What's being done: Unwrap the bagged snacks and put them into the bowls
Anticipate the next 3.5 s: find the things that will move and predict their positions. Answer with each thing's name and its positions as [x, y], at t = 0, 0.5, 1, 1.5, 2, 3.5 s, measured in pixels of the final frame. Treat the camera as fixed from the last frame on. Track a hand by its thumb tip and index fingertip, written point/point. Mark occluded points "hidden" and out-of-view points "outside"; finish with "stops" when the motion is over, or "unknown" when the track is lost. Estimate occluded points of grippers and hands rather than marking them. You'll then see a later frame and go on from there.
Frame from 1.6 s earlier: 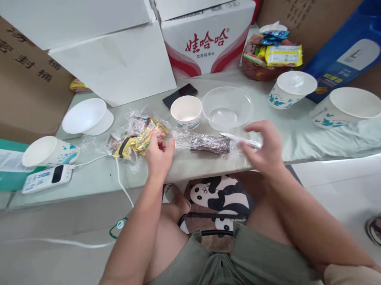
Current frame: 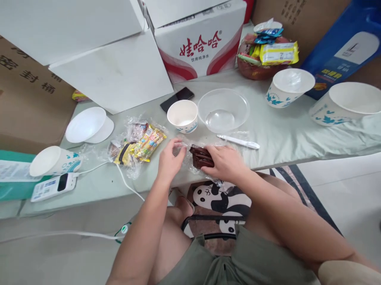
dark brown snack packets: [202, 157] [241, 136] [221, 114] stops
clear plastic wrap: [196, 157] [201, 159] [209, 171] [212, 171] [211, 152] [210, 157]
left hand: [186, 147]/[184, 140] [175, 144]/[170, 136] [178, 149]/[177, 135] [169, 148]/[166, 136] [182, 146]/[183, 141] [179, 146]/[174, 143]
right hand: [204, 164]/[207, 153] [236, 140]/[237, 121] [218, 112]/[223, 95] [234, 133]/[234, 140] [241, 129]/[239, 135] [256, 162]/[258, 175]

